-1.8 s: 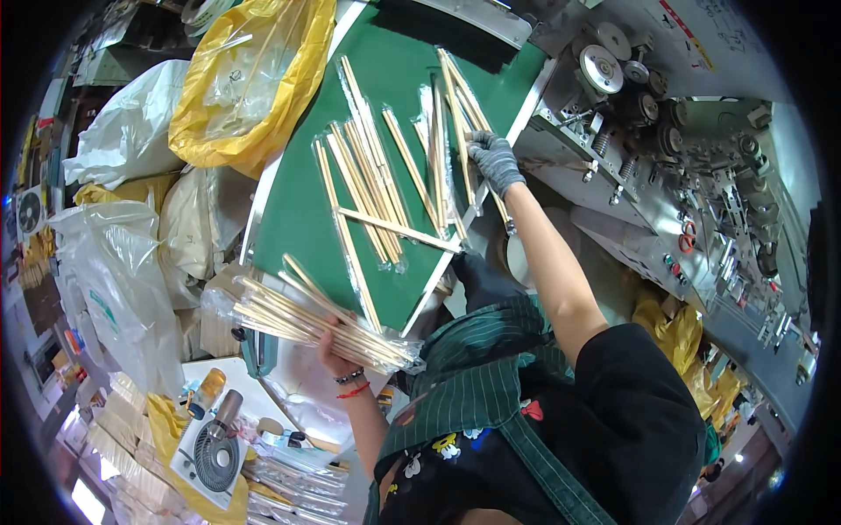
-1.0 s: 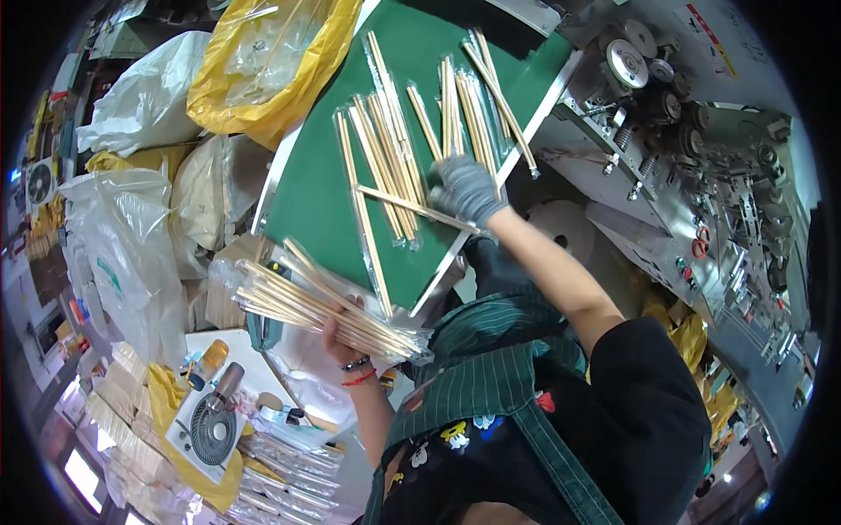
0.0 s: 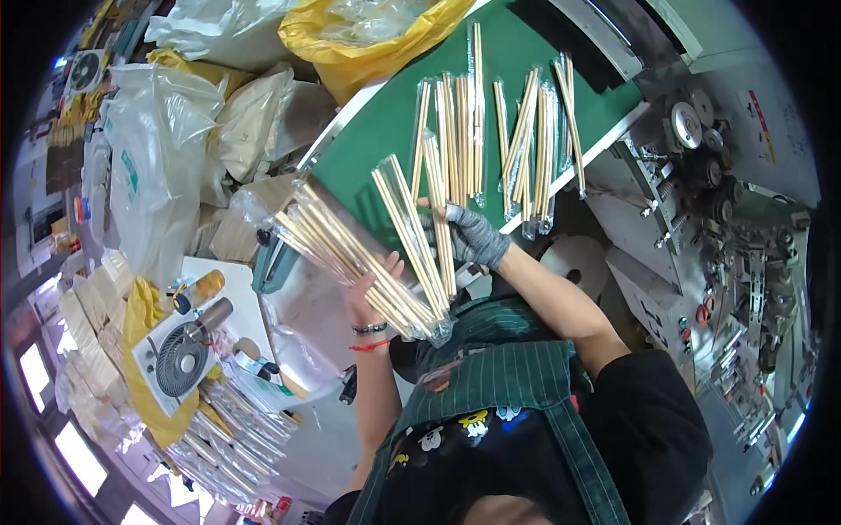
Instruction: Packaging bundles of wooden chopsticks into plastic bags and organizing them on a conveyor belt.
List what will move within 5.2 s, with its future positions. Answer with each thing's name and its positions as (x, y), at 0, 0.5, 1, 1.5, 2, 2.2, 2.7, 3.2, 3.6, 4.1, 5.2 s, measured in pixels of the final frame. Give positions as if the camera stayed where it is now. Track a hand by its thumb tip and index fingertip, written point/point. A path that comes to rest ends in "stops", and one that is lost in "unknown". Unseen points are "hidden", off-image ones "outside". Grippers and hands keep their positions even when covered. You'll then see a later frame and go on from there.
bundle of wrapped wooden chopsticks: (357, 262) (361, 260) (368, 248) (410, 232) (421, 230) (422, 231) (414, 238) (399, 239) (381, 251) (385, 255) (370, 261)
left hand: (370, 278)/(375, 258) (385, 274)/(385, 252) (395, 269)/(385, 247) (385, 252)/(397, 236) (385, 246)/(395, 229) (381, 245)/(397, 224) (418, 253)/(403, 227) (405, 254)/(403, 233) (390, 265)/(394, 238) (385, 256)/(387, 242) (358, 257)/(371, 238)
right hand: (443, 211)/(418, 205) (443, 214)/(414, 201) (419, 252)/(404, 219) (424, 239)/(415, 216) (448, 225)/(422, 206) (452, 220)/(425, 200) (425, 211)/(432, 208) (434, 204)/(434, 213) (417, 252)/(410, 225) (418, 198)/(414, 173) (479, 145)/(494, 153)

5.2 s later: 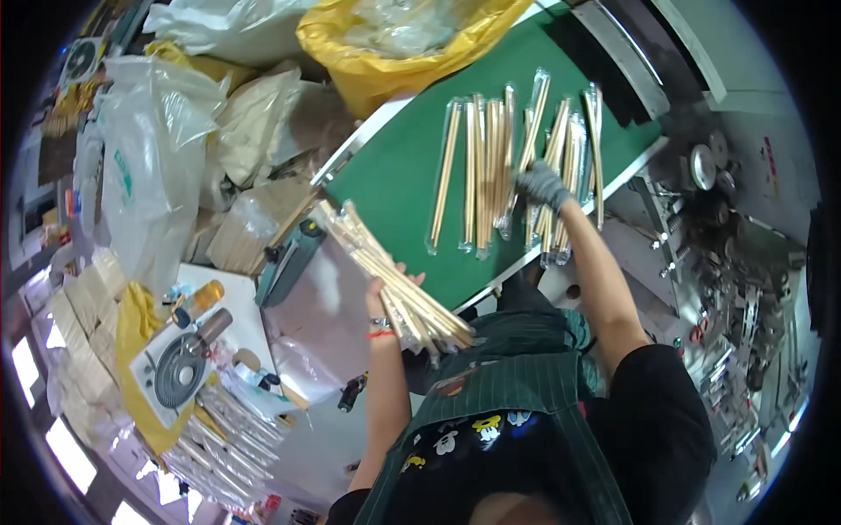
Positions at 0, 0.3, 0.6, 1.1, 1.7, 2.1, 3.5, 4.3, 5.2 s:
bundle of wrapped wooden chopsticks: (394, 282) (397, 284) (396, 286) (402, 286) (401, 294) (396, 298) (392, 300) (395, 296) (412, 240)
pile of wrapped chopstick pairs: (481, 171) (481, 171) (481, 171) (481, 171) (481, 171) (481, 171) (481, 171) (481, 171) (459, 224)
single wrapped chopstick pair: hidden hidden (602, 159) (602, 159) (602, 165) (607, 159) (482, 197) (491, 206) hidden
left hand: (383, 278)/(395, 257) (375, 277)/(391, 259) (372, 280)/(390, 260) (380, 281)/(398, 260) (378, 287)/(394, 266) (373, 293)/(390, 269) (368, 294)/(382, 276) (372, 290)/(385, 278) (412, 247)/(401, 237)
right hand: (512, 169)/(523, 177) (493, 199)/(510, 183) (563, 181)/(577, 167) (563, 194)/(578, 188) (618, 170)/(607, 163) (614, 172)/(607, 171) (497, 193)/(504, 179) (477, 181)/(495, 177) (476, 227)/(486, 203)

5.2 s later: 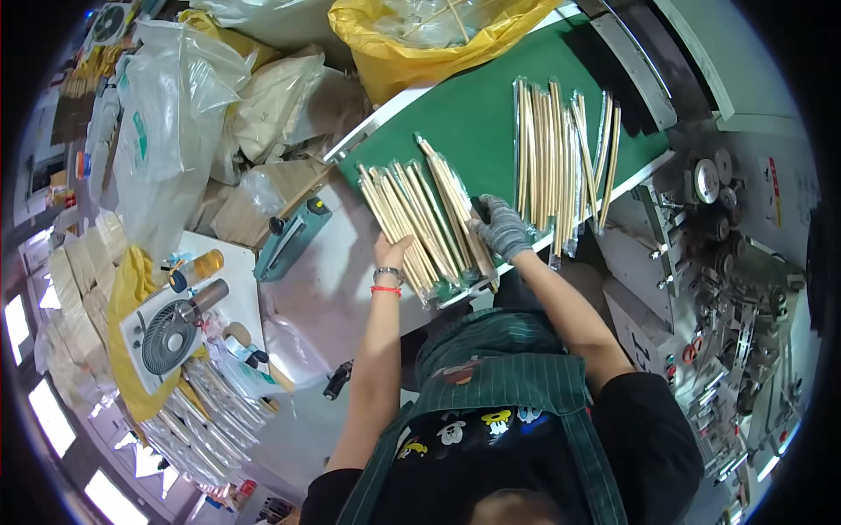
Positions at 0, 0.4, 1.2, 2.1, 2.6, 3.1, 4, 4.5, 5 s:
bundle of wrapped wooden chopsticks: (410, 230) (410, 234) (408, 239) (405, 237) (415, 227) (502, 165) (540, 141) (531, 242) (542, 241)
clear plastic bag: hidden hidden hidden hidden hidden hidden (417, 10) (417, 10) outside
pile of wrapped chopstick pairs: (456, 210) (496, 170) hidden hidden hidden hidden hidden hidden hidden
pile of wrapped chopstick pairs: (552, 157) (552, 157) (552, 157) (552, 157) (527, 164) hidden hidden hidden hidden
left hand: (409, 236)/(399, 226) (405, 244)/(401, 238) (397, 239)/(402, 237) (411, 244)/(410, 240) (426, 229)/(418, 226) (509, 163)/(491, 173) (551, 190)/(532, 124) (501, 195)/(480, 214) outside
right hand: (473, 220)/(485, 198) (509, 192)/(513, 181) (470, 216)/(471, 189) (452, 237)/(443, 213) (524, 194)/(541, 173) (513, 172)/(531, 158) (538, 168)/(566, 97) (532, 175)/(532, 170) (546, 175)/(544, 168)

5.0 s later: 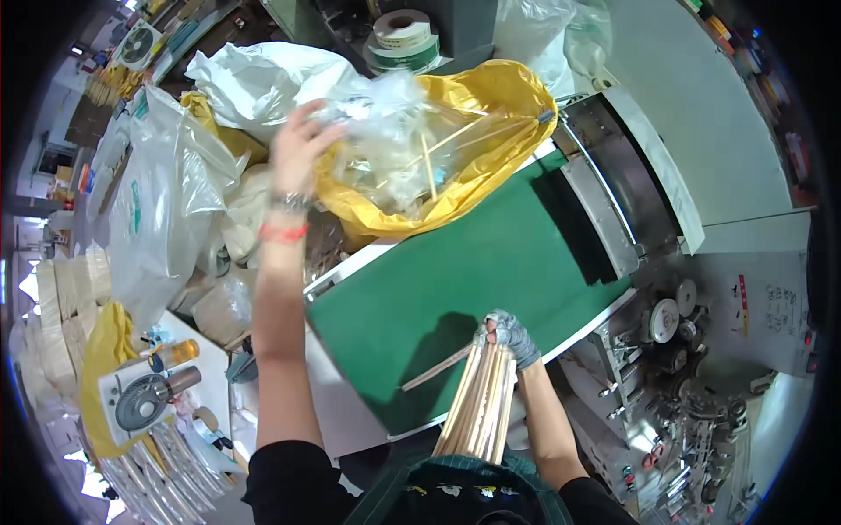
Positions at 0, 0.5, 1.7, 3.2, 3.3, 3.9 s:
bundle of wrapped wooden chopsticks: (481, 396) (480, 404) (456, 330) (436, 336) (438, 333) (431, 309)
small bunch of wrapped chopsticks: hidden hidden hidden (484, 289) (483, 295) (358, 243)
clear plastic bag: (372, 115) (355, 273) (339, 280) stops
left hand: (338, 128)/(325, 103) (402, 381)/(402, 364) (446, 361)/(436, 359) (401, 372)/(391, 372) (401, 369)/(393, 370) (394, 359)/(378, 352)
right hand: (492, 337)/(492, 328) (483, 337)/(480, 322) (490, 342)/(505, 327) (506, 342)/(509, 331) (523, 355)/(527, 336) unknown

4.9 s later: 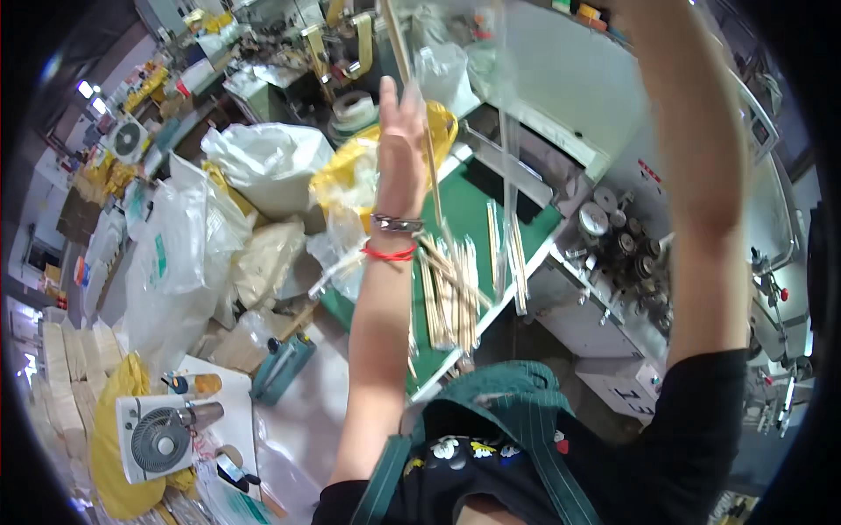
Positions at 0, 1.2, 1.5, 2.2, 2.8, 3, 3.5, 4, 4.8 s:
small bunch of wrapped chopsticks: (407, 72) (313, 143) (253, 137) (334, 225) (323, 270) (330, 273) (282, 288) (342, 323) (267, 358)
left hand: (405, 136)/(389, 85) (211, 60)/(211, 71) (128, 107)/(143, 94) (291, 245)/(289, 243) (336, 321)/(330, 290) (341, 312)/(333, 294) (272, 276)/(276, 261) (366, 349)/(360, 339) (256, 346)/(261, 342)
right hand: outside (402, 197)/(384, 123) (343, 186)/(313, 167) (395, 262)/(381, 240) (367, 240)/(356, 223) (372, 242)/(354, 218) (365, 291)/(361, 284) (376, 309)/(375, 303) (388, 359)/(379, 314)

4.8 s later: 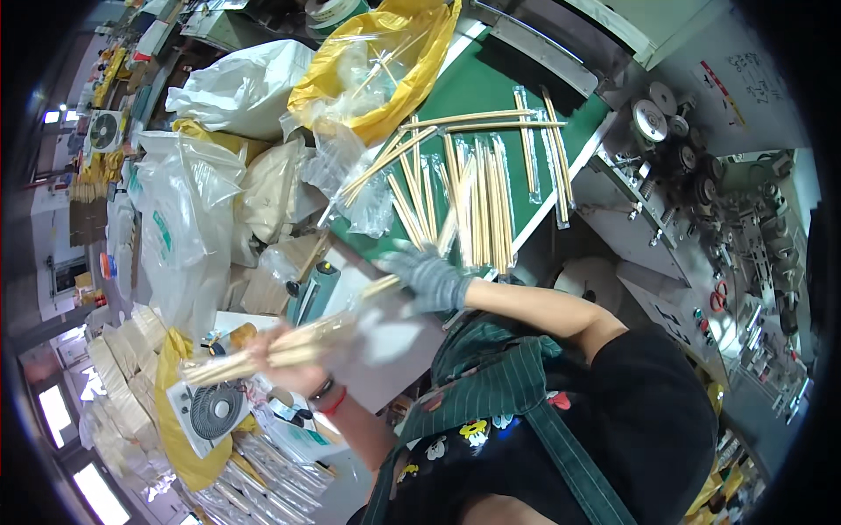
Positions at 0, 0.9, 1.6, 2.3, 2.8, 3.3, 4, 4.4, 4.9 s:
small bunch of wrapped chopsticks: (269, 354) (295, 350) (304, 321) (367, 343) (361, 325) (347, 350) (350, 355) (352, 356) (362, 355)
clear plastic bag: (348, 173) (348, 173) (348, 173) (348, 173) (348, 173) (348, 173) (348, 173) (323, 180) (412, 135)
left hand: (254, 347)/(259, 339) (323, 364)/(321, 351) (314, 318)/(301, 296) (385, 369)/(376, 346) (376, 342)/(369, 324) (361, 356)/(362, 343) (360, 357)/(364, 347) (364, 358)/(367, 348) (372, 356)/(377, 343)
right hand: (400, 310)/(380, 262) (357, 254)/(337, 209) (294, 303)/(290, 280) (399, 303)/(386, 300) (337, 283)/(336, 282) (485, 183)/(489, 180) (420, 157)/(420, 150) (367, 210)/(364, 179) (491, 169)/(473, 171)

